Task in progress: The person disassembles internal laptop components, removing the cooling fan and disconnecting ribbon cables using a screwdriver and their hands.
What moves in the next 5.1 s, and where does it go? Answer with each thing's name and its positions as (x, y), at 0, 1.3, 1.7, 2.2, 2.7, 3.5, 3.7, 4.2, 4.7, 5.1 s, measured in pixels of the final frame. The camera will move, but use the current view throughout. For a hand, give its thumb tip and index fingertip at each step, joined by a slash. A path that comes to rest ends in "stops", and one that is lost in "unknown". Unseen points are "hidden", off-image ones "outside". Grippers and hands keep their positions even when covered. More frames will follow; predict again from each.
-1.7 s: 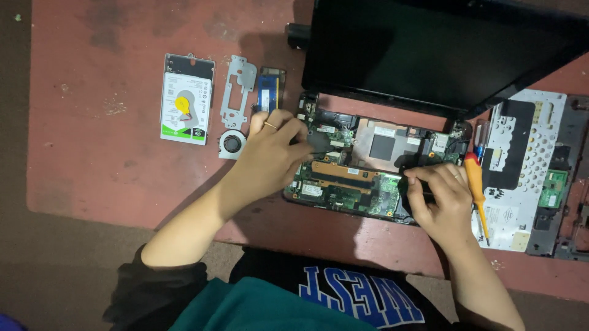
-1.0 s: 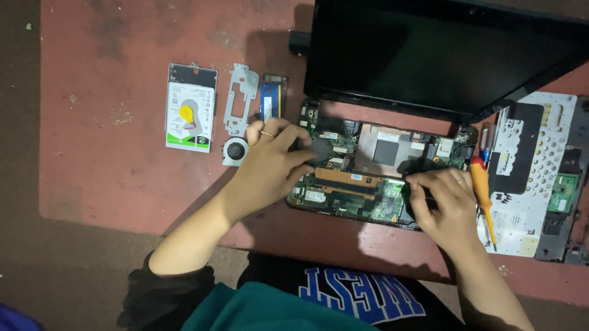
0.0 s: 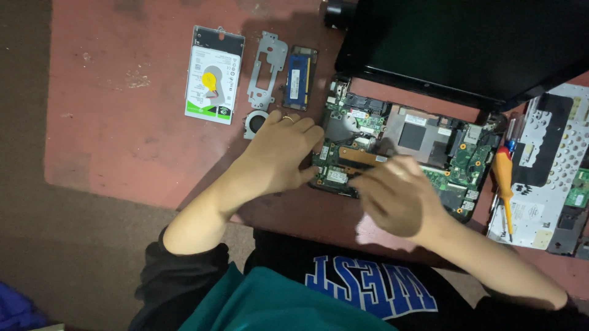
small green circuit board: (323, 153) hidden hidden hidden hidden hidden hidden (319, 141) hidden hidden
left hand: (314, 170)/(314, 147) (310, 165)/(309, 156) (314, 156)/(304, 157) (313, 158)/(306, 158) (318, 147)/(307, 139) (321, 145)/(310, 147) (322, 149)/(309, 149) (307, 167)/(321, 117) (307, 171)/(320, 133) (312, 166)/(321, 133)
right hand: (360, 187)/(359, 184) (330, 166)/(330, 163) (339, 159)/(337, 159) (338, 158)/(336, 156) (328, 165)/(333, 157) (331, 160)/(328, 158) (331, 160)/(329, 159) (334, 158)/(330, 158) stops

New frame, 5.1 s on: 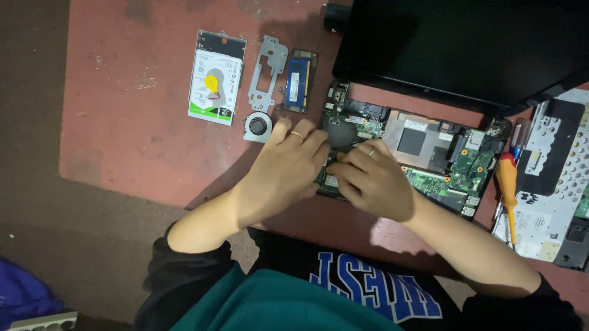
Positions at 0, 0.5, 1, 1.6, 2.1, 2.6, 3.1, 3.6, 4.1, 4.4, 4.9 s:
small green circuit board: hidden hidden (284, 166) (287, 163) (285, 161) (285, 164) (280, 163) (280, 165) (291, 142) (292, 131) hidden
left hand: (312, 182)/(321, 150) (265, 194)/(284, 161) (282, 180)/(275, 158) (287, 170)/(288, 164) (289, 172)/(293, 164) (293, 172)/(293, 168) (276, 165)/(272, 162) (288, 167)/(268, 159) (286, 148)/(285, 135) (284, 139)/(288, 125) (303, 144)/(316, 126)
right hand: (332, 173)/(331, 171) (331, 170)/(329, 170) (331, 169)/(328, 170) (329, 169)/(327, 169) (330, 169)/(327, 170) (330, 171)/(327, 171) (331, 171)/(327, 171) (330, 170)/(327, 170) (328, 172)/(326, 171) (327, 174)/(326, 173) (437, 174)/(426, 167)

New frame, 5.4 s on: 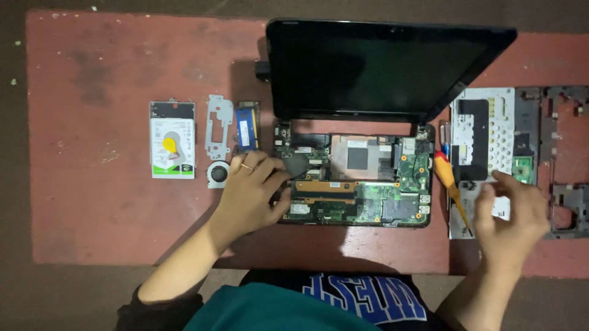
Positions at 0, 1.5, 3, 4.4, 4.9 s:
orange screwdriver with red cap: (450, 184) (486, 175) (343, 217) (330, 219) (334, 219)
left hand: (287, 187)/(287, 176) (299, 170)/(298, 168) (300, 210)/(304, 194) (301, 209)/(299, 196) (303, 211)/(300, 197)
right hand: (490, 185)/(495, 174) (479, 178)/(499, 172) (338, 221)/(353, 227) (326, 246)/(330, 247) (328, 242)/(341, 242)

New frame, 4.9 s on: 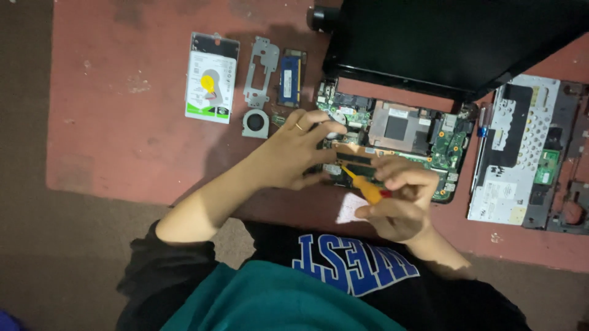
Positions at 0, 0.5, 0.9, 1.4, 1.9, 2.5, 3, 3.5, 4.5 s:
orange screwdriver with red cap: (364, 187) (371, 172) (372, 166) (369, 166) (371, 168) (372, 158) (375, 151) (379, 157) (383, 153)
left hand: (327, 176)/(329, 160) (332, 175)/(338, 158) (333, 172)/(335, 155) (331, 171)/(333, 155) (329, 172)/(332, 155) (339, 170)/(339, 150) (341, 157)/(342, 141) (347, 155)/(345, 145) (348, 145)/(359, 129)
right hand: (357, 208)/(370, 210) (380, 197)/(393, 185) (397, 187)/(400, 166) (388, 186)/(395, 174) (395, 188)/(392, 176) (382, 187)/(394, 147) (386, 165)/(408, 138) (375, 173)/(387, 170) (385, 166)/(399, 151)

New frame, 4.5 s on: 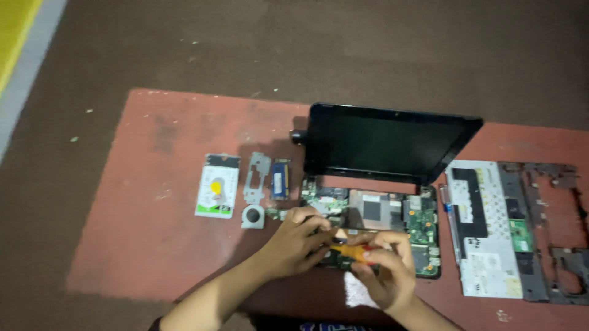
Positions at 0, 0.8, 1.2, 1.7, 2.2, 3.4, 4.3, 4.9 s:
orange screwdriver with red cap: (351, 252) (349, 242) (353, 241) (355, 241) (351, 246) (360, 247) (370, 245) (371, 248)
left hand: (329, 245)/(335, 231) (329, 249)/(325, 237) (332, 253)/(327, 237) (331, 253)/(328, 238) (330, 249)/(327, 238) (329, 243)/(327, 238) stops
right hand: (355, 263)/(362, 250) (363, 251)/(363, 236) (361, 249)/(367, 234) (362, 248)/(368, 233) (371, 274)/(362, 239) (372, 255)/(370, 256) (387, 246)/(394, 247) (387, 250)/(389, 247)

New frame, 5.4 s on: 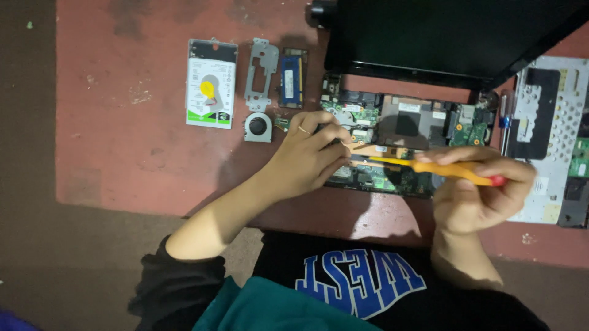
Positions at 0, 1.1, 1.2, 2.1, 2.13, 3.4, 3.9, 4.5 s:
orange screwdriver with red cap: (434, 168) (444, 181) (442, 181) (401, 179) (395, 181) (364, 178) (362, 180) (346, 174)
left hand: (350, 157)/(343, 154) (214, 155)/(220, 150) (212, 154)/(219, 148) (330, 179)/(343, 157) (330, 180)/(345, 156) (331, 179)/(335, 159) stops
right hand: (459, 169)/(476, 169) (475, 201)/(480, 190) (469, 195)/(474, 179) (399, 177)/(414, 174) (409, 182)/(400, 173) (353, 182)/(384, 185) (350, 183)/(378, 187) (344, 195)/(339, 195)

